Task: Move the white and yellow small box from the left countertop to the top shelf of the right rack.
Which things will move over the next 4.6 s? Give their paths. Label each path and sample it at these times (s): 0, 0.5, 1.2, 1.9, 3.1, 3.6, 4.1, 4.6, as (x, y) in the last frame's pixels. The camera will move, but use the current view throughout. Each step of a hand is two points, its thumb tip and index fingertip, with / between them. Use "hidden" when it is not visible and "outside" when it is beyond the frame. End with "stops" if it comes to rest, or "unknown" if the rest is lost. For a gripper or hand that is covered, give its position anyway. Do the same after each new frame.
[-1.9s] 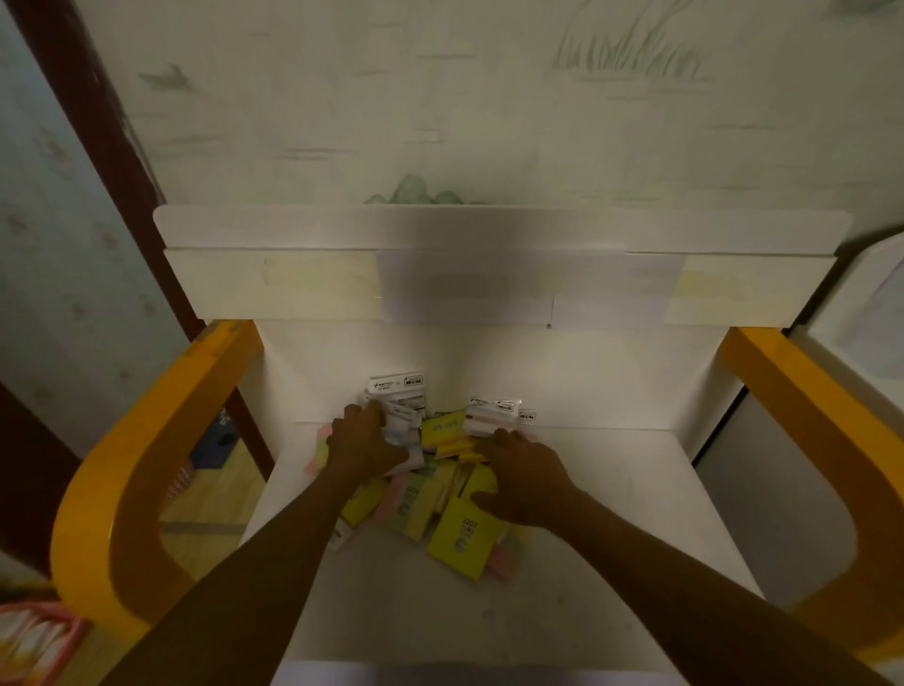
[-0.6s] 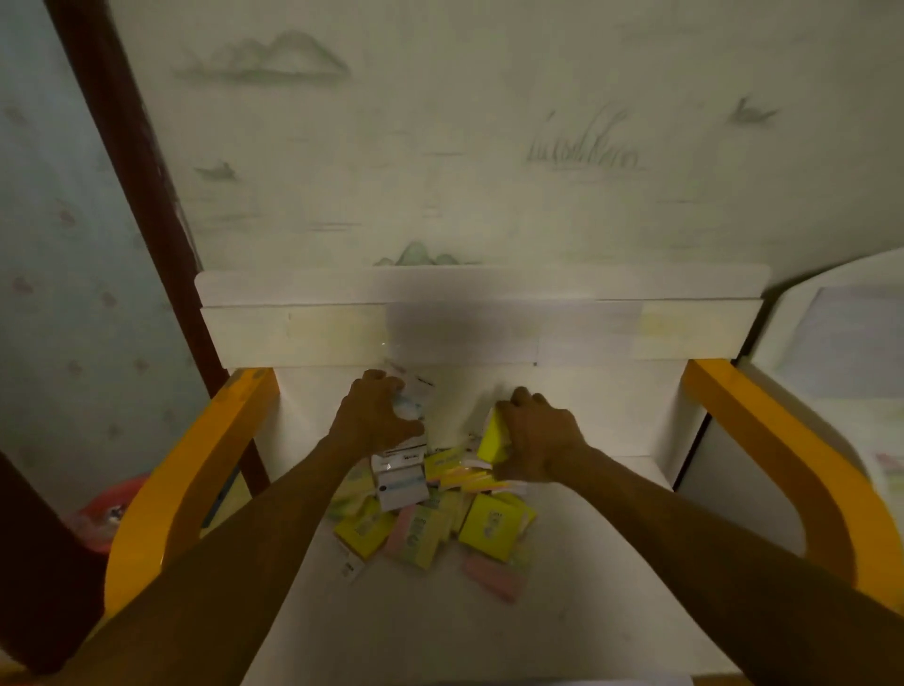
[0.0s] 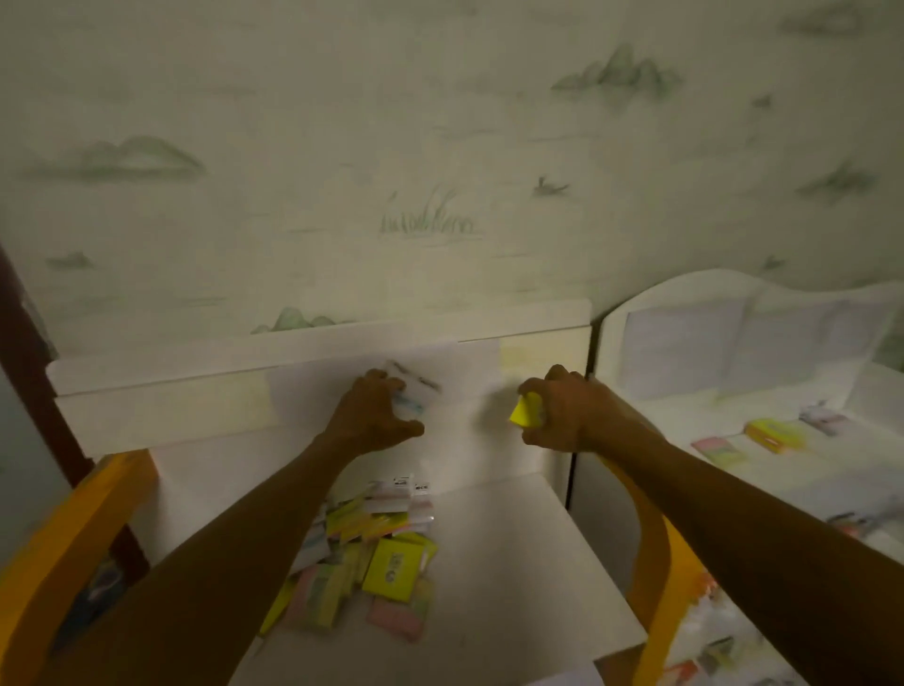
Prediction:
white and blue small box: (411, 392) (619, 374) (818, 364) (812, 347) (762, 432) (780, 417) (845, 389) (856, 402)
bright yellow small box: (525, 410) (762, 413) outside outside (754, 431) (772, 431) stops
left hand: (424, 428)/(403, 385) (637, 413)/(599, 364) (838, 398)/(791, 354) (841, 372)/(789, 353) (793, 451)/(750, 426) (810, 435)/(767, 412) (874, 407)/(828, 387) (890, 413)/(839, 401)
right hand: (519, 434)/(519, 388) (765, 438)/(749, 387) outside outside (775, 425)/(777, 411) (786, 396)/(784, 395) (883, 368)/(858, 353) outside/(891, 356)

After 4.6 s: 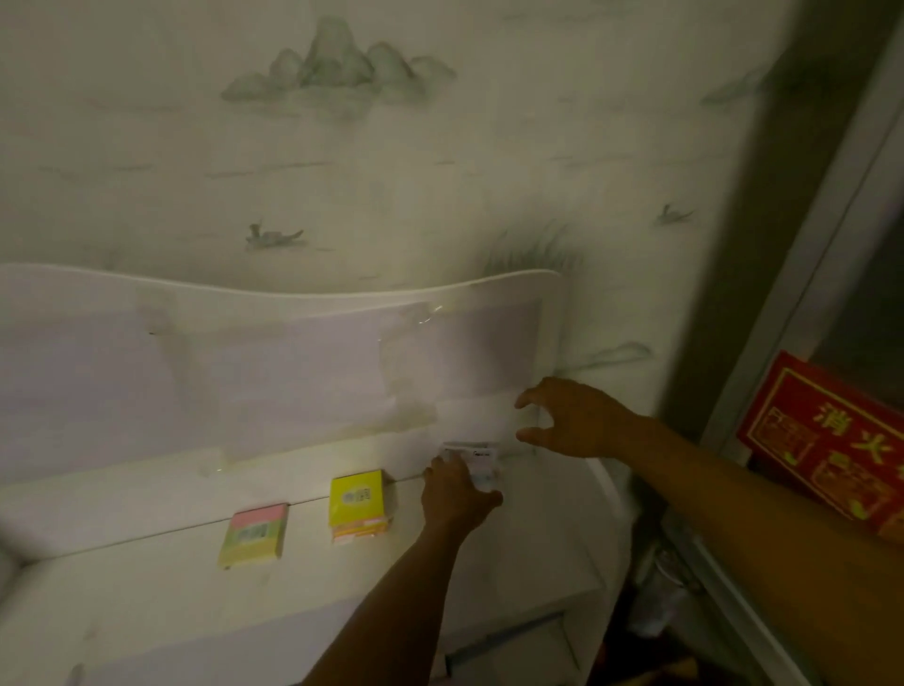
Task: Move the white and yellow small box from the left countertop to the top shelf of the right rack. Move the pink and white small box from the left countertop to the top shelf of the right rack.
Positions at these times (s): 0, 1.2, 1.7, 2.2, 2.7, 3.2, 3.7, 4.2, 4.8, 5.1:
left hand: (503, 490)/(459, 459) (401, 474)/(386, 442) (149, 447)/(144, 390) outside unknown
right hand: (514, 432)/(514, 399) (434, 405)/(431, 368) (242, 400)/(241, 348) outside unknown

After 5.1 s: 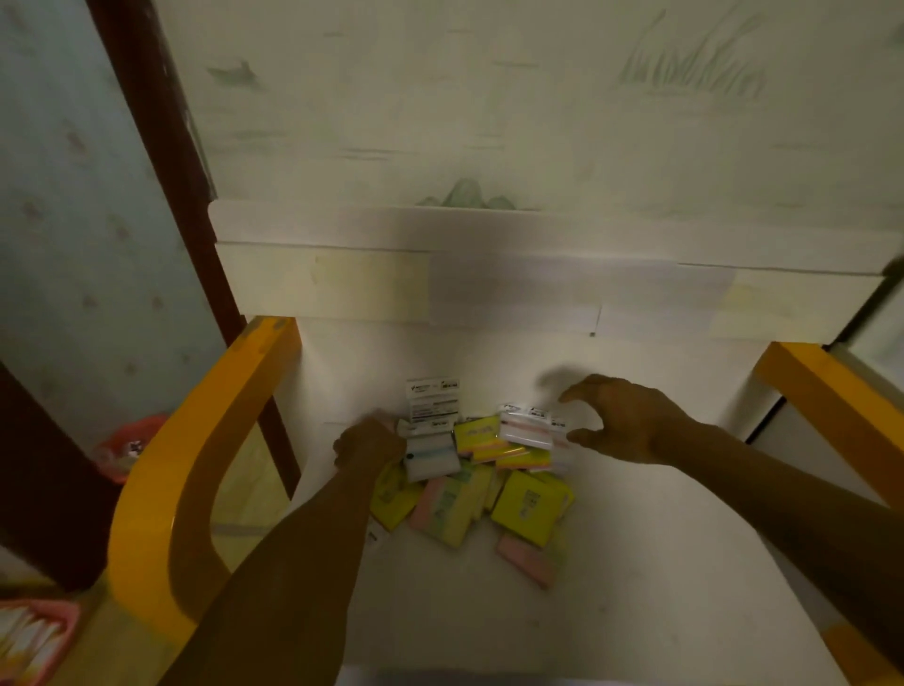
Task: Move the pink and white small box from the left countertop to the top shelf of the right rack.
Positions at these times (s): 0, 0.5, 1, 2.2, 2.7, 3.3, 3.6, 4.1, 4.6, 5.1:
pink and yellow-green small box: hidden (385, 416) (371, 405) (500, 335) (808, 323) outside outside outside outside outside
white and pink small box: (527, 427) (527, 425) (503, 406) (620, 346) outside outside outside outside outside outside
left hand: (401, 449)/(380, 434) (409, 437)/(373, 410) (386, 432)/(359, 392) (507, 372)/(482, 313) (801, 373)/(758, 282) outside outside outside outside outside
right hand: (564, 429)/(555, 390) (545, 435)/(542, 398) (481, 416)/(516, 395) (640, 402)/(653, 340) outside outside outside outside outside outside

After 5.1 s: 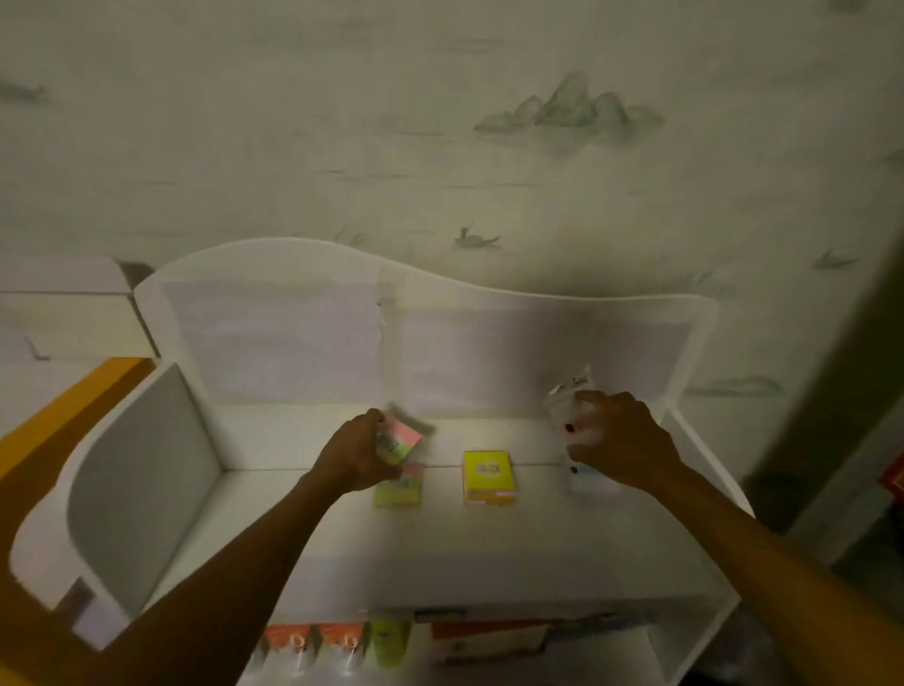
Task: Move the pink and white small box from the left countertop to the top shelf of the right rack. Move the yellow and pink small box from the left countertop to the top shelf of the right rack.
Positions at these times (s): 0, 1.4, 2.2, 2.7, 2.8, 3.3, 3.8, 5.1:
pink and yellow-green small box: (397, 438) (411, 473) (411, 468) (400, 480) stops
white and pink small box: (571, 412) (586, 447) (574, 458) (589, 466) stops
left hand: (406, 473)/(384, 421) (427, 488)/(402, 464) (441, 478)/(417, 456) (419, 426)/(391, 385) (397, 415)/(370, 368) (85, 410)/(52, 338) outside outside
right hand: (559, 453)/(571, 401) (572, 465)/(597, 437) (563, 463)/(590, 446) (515, 402)/(517, 366) (488, 389)/(490, 350) (212, 378)/(227, 318) outside outside

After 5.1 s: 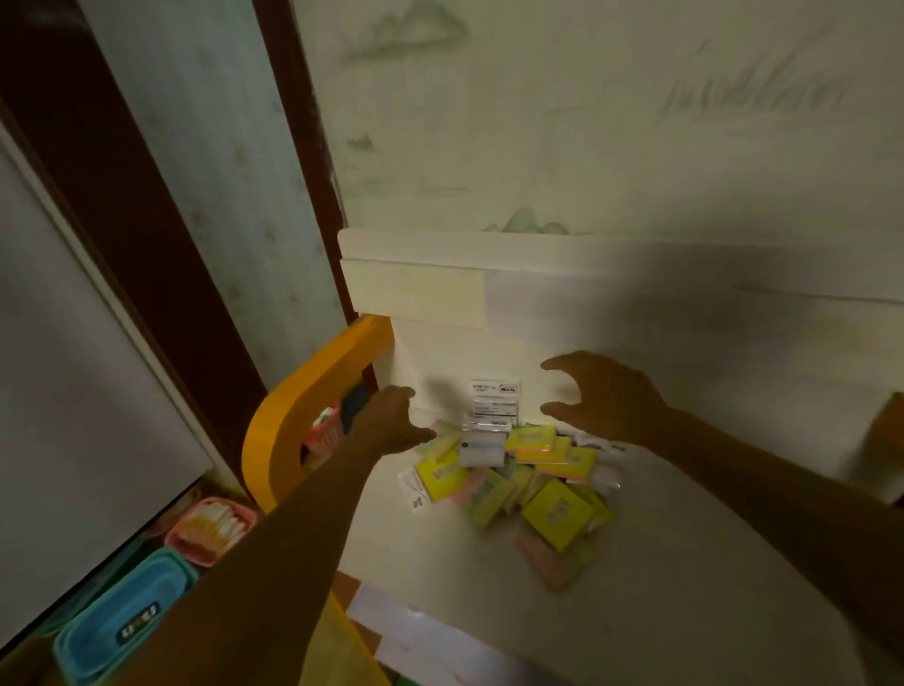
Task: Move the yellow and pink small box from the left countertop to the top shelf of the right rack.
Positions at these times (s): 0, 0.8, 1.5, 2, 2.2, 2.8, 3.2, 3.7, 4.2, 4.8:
pale yellow and pink small box: (439, 441) (447, 441) (429, 414) (428, 403) (441, 396) (597, 356) outside outside outside outside
bright yellow small box: (531, 440) (531, 440) (513, 434) (514, 434) (523, 420) (767, 395) outside hidden hidden outside
left hand: (437, 432)/(408, 388) (455, 451)/(433, 427) (436, 428)/(419, 399) (431, 418)/(420, 384) (444, 414)/(437, 375) (599, 389)/(590, 340) outside outside outside outside
right hand: (541, 404)/(541, 360) (536, 437)/(549, 404) (489, 441)/(519, 423) (498, 440)/(521, 425) (507, 431)/(532, 403) (740, 429)/(771, 361) outside unknown

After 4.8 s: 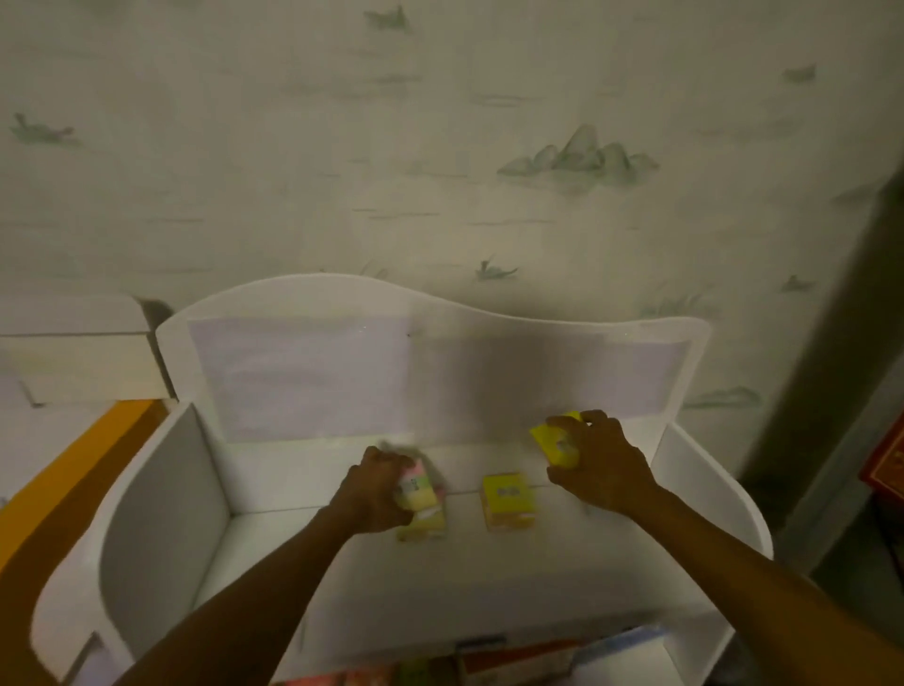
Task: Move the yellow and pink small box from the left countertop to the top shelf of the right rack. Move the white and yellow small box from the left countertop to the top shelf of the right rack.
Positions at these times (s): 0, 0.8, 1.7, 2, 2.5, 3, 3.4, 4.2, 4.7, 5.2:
pale yellow and pink small box: (415, 485) (437, 502) (427, 508) (427, 508) (427, 508) (427, 508) (427, 508) hidden hidden hidden
bright yellow small box: (557, 440) (596, 463) (528, 449) (501, 475) (500, 484) (510, 491) (510, 491) hidden hidden hidden
left hand: (416, 513)/(413, 456) (430, 526)/(444, 484) (431, 457)/(416, 401) (407, 470)/(388, 416) (412, 502)/(392, 448) (401, 472)/(377, 416) (226, 464)/(193, 395) outside outside outside
right hand: (547, 467)/(550, 414) (588, 482)/(587, 436) (524, 474)/(526, 433) (490, 492)/(506, 454) (479, 495)/(505, 469) (462, 449)/(462, 414) (343, 426)/(346, 368) outside outside outside

